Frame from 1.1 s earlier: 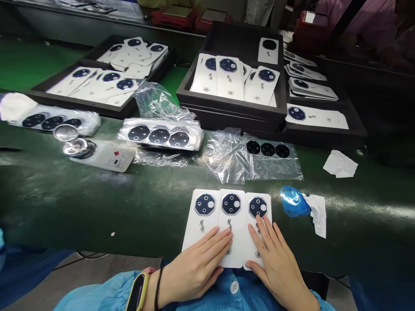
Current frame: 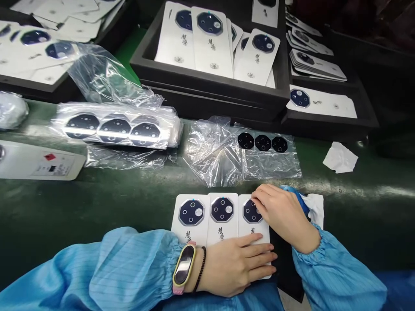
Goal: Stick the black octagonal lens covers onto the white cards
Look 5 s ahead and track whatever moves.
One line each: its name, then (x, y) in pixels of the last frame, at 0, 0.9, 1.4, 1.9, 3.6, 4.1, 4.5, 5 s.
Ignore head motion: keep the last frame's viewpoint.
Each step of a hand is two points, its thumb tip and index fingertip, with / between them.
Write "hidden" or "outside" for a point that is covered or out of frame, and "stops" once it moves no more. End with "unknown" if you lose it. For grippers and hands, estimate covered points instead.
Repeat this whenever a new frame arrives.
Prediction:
blue protective film: (253, 211) (253, 211) (253, 211) (253, 211) (255, 216) (257, 215) (266, 240) (291, 202)
right hand: (258, 196)/(256, 204) (254, 195)/(253, 204) (255, 195)/(254, 204) (256, 195)/(254, 204) (257, 214)/(255, 215) (262, 226)/(256, 230) (277, 241)/(269, 246) (302, 201)/(293, 196)

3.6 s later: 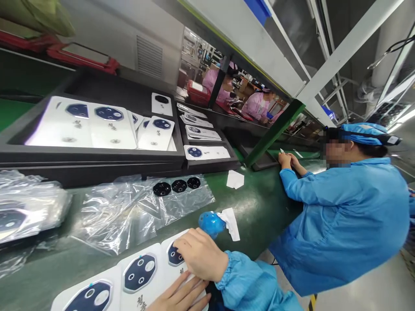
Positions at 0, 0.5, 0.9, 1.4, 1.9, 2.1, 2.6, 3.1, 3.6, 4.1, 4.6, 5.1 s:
blue protective film: (176, 253) (178, 252) (186, 268) (203, 224) hidden hidden hidden hidden hidden hidden hidden hidden
blue protective film: (140, 272) (140, 272) (140, 272) (140, 272) (140, 272) (140, 272) (140, 272) (140, 272) (138, 275) (138, 276) (151, 291) (202, 224)
right hand: (176, 250)/(176, 253) (184, 258)/(180, 266) (193, 260)/(190, 271) (207, 218)/(204, 218) (159, 244)/(156, 251) (129, 258)/(126, 272) (131, 253)/(131, 268) (133, 252)/(133, 264) (132, 255)/(130, 268) (135, 269)/(130, 284) (152, 283)/(151, 300) (200, 221)/(202, 228)

